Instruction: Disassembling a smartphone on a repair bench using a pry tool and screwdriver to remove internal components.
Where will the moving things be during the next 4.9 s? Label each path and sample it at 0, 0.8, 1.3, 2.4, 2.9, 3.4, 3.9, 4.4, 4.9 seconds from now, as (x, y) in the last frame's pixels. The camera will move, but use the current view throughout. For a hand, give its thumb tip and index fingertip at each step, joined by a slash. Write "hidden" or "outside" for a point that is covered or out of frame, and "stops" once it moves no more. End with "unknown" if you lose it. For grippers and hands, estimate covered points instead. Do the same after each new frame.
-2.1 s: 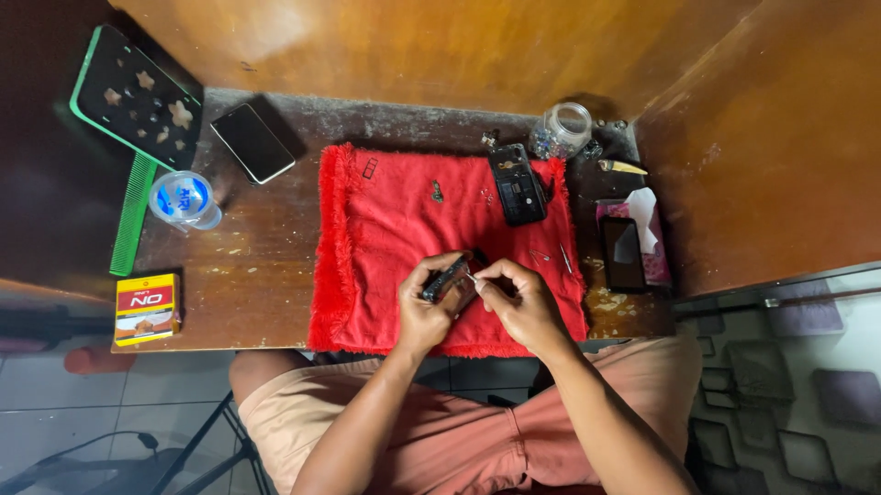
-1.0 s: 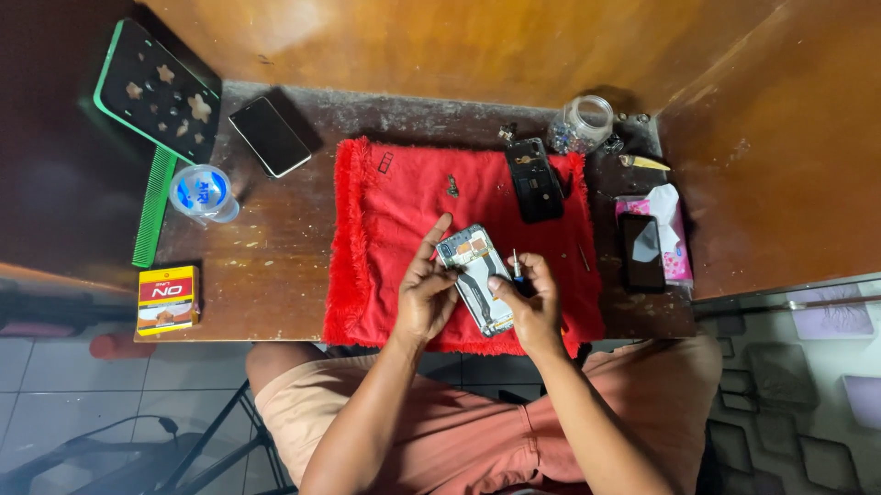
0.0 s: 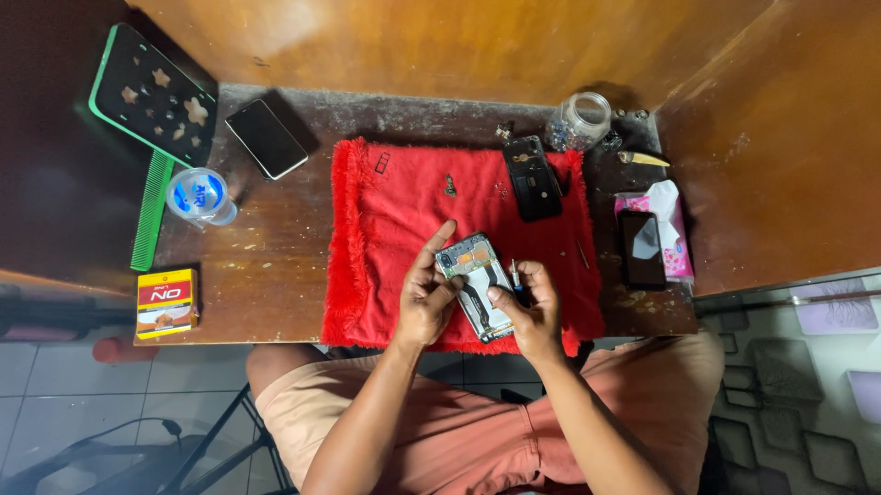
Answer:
opened smartphone with exposed internals: (478, 286) (482, 288) (481, 288) (445, 291) (452, 289) (453, 289) (461, 295) stops
blue-handled screwdriver: (518, 282) (523, 281) (523, 281) (526, 235) (526, 213) (530, 219) (524, 230) (528, 224) (528, 224)
left hand: (461, 283)/(446, 228) (454, 307)/(450, 229) (459, 282)/(449, 227) (444, 249)/(429, 242) (451, 255)/(438, 241) (466, 262)/(449, 237) (475, 270)/(459, 247) stops
right hand: (486, 290)/(509, 273) (489, 294)/(512, 270) (491, 294)/(516, 271) (517, 238)/(520, 217) (520, 212)/(519, 204) (522, 220)/(522, 210) (523, 238)/(510, 216) (531, 238)/(518, 208) (527, 232)/(518, 212)

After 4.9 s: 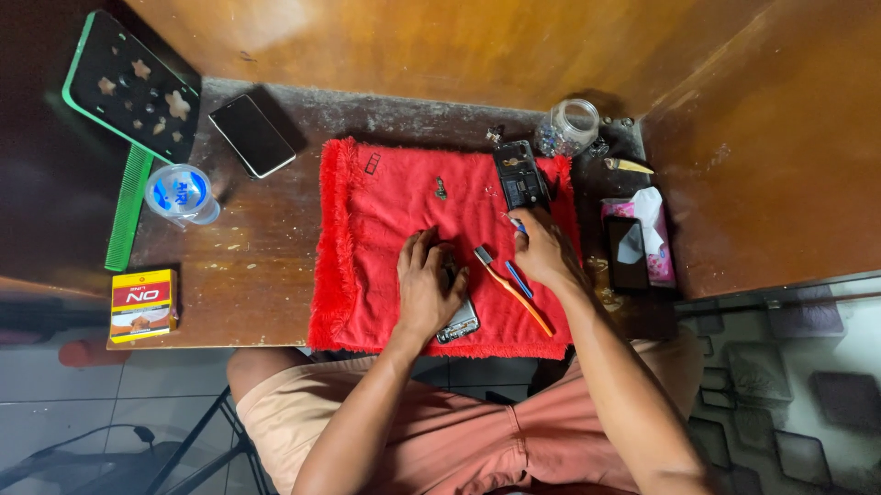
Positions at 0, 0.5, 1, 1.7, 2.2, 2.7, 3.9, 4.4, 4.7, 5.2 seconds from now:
blue-handled screwdriver: (519, 227) (504, 234) (511, 243) (513, 237) (507, 238) (510, 237) (528, 240) (533, 247) (536, 255) (542, 254)
left hand: (467, 273)/(453, 250) (466, 273)/(453, 251) (467, 274)/(453, 250) (467, 274)/(453, 251) (466, 250)/(453, 235) (483, 229)/(477, 232) (500, 219)/(498, 213) (499, 226)/(502, 221) (510, 237)/(514, 233) (492, 253)/(493, 252)
right hand: (518, 236)/(509, 215) (504, 245)/(491, 218) (510, 253)/(500, 219) (509, 242)/(499, 219) (494, 239)/(484, 221) (496, 234)/(486, 219) (508, 235)/(502, 221) (512, 238)/(500, 228) (520, 249)/(509, 238) (524, 256)/(538, 246)

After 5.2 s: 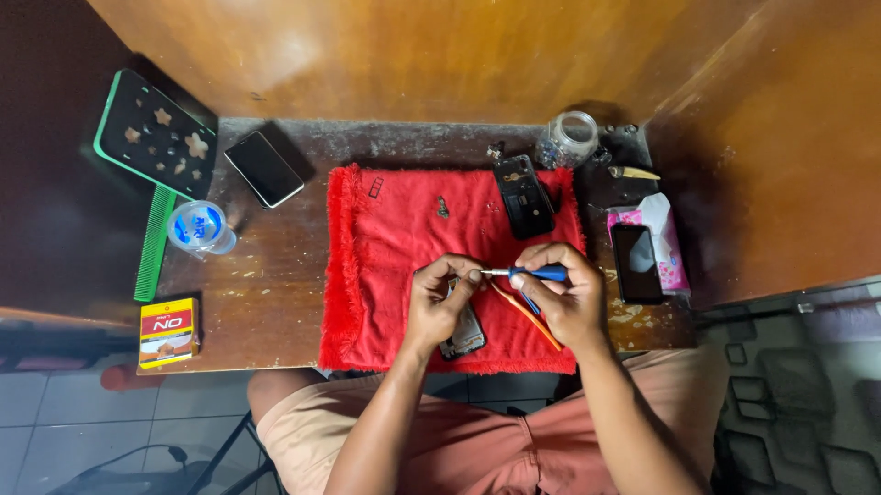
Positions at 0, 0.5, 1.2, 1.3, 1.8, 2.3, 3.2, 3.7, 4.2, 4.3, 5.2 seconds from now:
opened smartphone with exposed internals: (458, 320) (458, 320) (451, 314) (448, 314) (456, 309) (460, 304) (463, 313) (461, 311) (444, 308) (438, 307) (425, 304)
blue-handled screwdriver: (533, 272) (527, 271) (541, 284) (536, 285) (533, 284) (518, 290) (513, 305) (507, 310) (491, 317) (485, 317) (478, 313)
left hand: (483, 273)/(485, 272) (476, 275)/(472, 262) (456, 289)/(425, 266) (455, 290)/(425, 259) (451, 276)/(447, 263) (443, 276)/(443, 255) (466, 296)/(458, 263) (467, 296)/(458, 266) (461, 297)/(450, 279) (466, 293)/(455, 279) (442, 296)/(437, 281)
right hand: (516, 275)/(529, 265) (517, 270)/(538, 254) (531, 282)/(553, 267) (524, 283)/(544, 270) (528, 286)/(547, 269) (512, 292)/(531, 279) (506, 305)/(528, 291) (498, 312)/(518, 300) (473, 314)/(494, 311) (464, 316)/(487, 315) (474, 322)/(482, 316)

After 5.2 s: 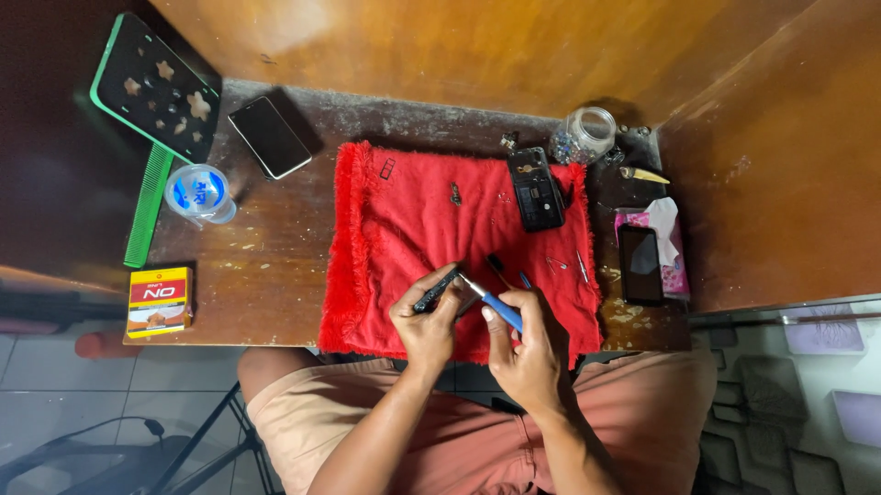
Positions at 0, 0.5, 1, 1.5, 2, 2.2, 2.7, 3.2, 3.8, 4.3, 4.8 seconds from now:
left hand: (457, 283)/(452, 267) (458, 284)/(455, 267) (461, 284)/(457, 265) (471, 281)/(464, 266) (471, 284)/(468, 269) (470, 283)/(468, 270) (475, 288)/(475, 276) stops
right hand: (491, 311)/(499, 306) (494, 306)/(504, 299) (498, 302)/(501, 288) (490, 301)/(499, 319) (491, 304)/(497, 323) (493, 303)/(492, 301) (491, 298)/(487, 299) (482, 296)/(484, 291) (485, 301)/(483, 289) (493, 298)/(483, 306) (490, 299)/(485, 299)

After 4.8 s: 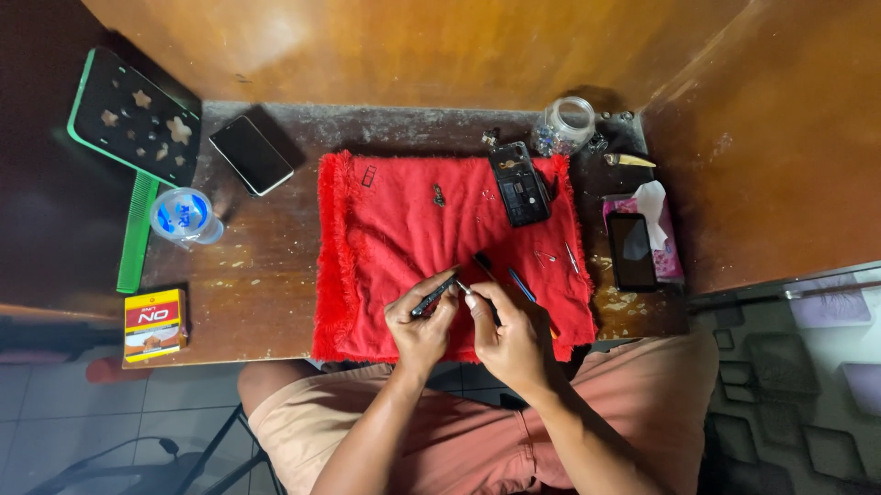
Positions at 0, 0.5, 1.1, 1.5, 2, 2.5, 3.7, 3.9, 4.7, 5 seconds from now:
opened smartphone with exposed internals: (435, 296) (434, 295) (435, 297) (436, 298) (439, 301) (437, 302) (454, 297) (445, 296) stops
blue-handled screwdriver: (485, 302) (484, 302) (486, 304) (486, 304) (487, 309) (489, 314) (520, 241) (510, 273) (501, 294) (505, 296)
left hand: (457, 285)/(456, 275) (455, 283)/(453, 273) (458, 286)/(457, 272) (461, 286)/(461, 276) (461, 289)/(461, 280) (462, 289)/(460, 280) (448, 268)/(435, 241) (463, 263)/(457, 255) (474, 280)/(472, 272) (473, 285)/(472, 280)
right hand: (472, 297)/(467, 297) (467, 301)/(470, 290) (463, 302)/(467, 284) (471, 297)/(468, 295) (478, 299)/(472, 289) (478, 301)/(472, 290) (502, 242)/(498, 230) (502, 261)/(497, 253) (492, 289)/(486, 275) (493, 297)/(489, 281)

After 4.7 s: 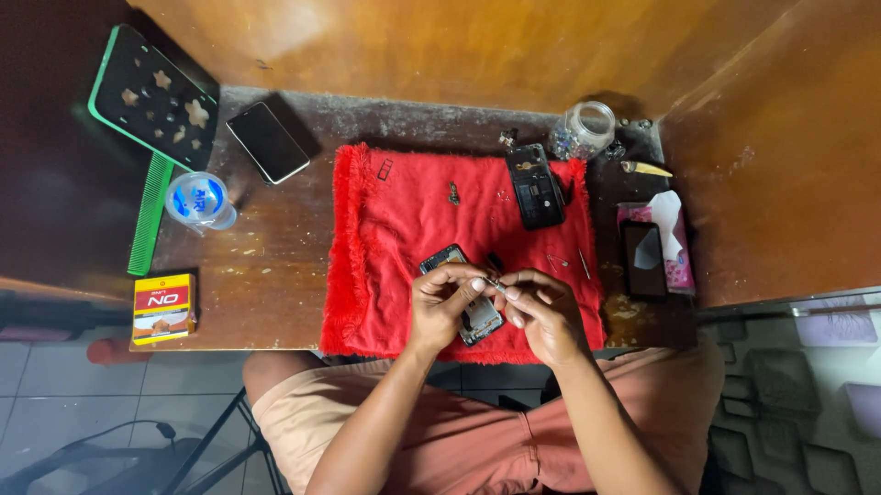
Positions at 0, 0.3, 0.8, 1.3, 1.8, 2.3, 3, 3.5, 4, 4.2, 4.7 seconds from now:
blue-handled screwdriver: (515, 297) (519, 299) (529, 308) (528, 307) (533, 310) (530, 295) (548, 289) (544, 284) (528, 287) (522, 289) (508, 287)
left hand: (490, 282)/(489, 273) (489, 287)/(489, 281) (488, 296)/(491, 291) (484, 300)/(486, 292) (489, 301)/(493, 299) (483, 295)/(484, 292) (461, 301)/(428, 254) (465, 288)/(440, 236) (474, 271)/(470, 244) (475, 271)/(475, 242) (480, 276)/(478, 257)
right hand: (506, 291)/(500, 277) (508, 299)/(504, 284) (504, 307)/(499, 295) (505, 306)/(500, 296) (514, 309)/(501, 302) (517, 298)/(526, 282) (536, 289)/(565, 267) (536, 285)/(558, 266) (520, 286)/(541, 269) (515, 292)/(537, 274) (498, 290)/(521, 273)

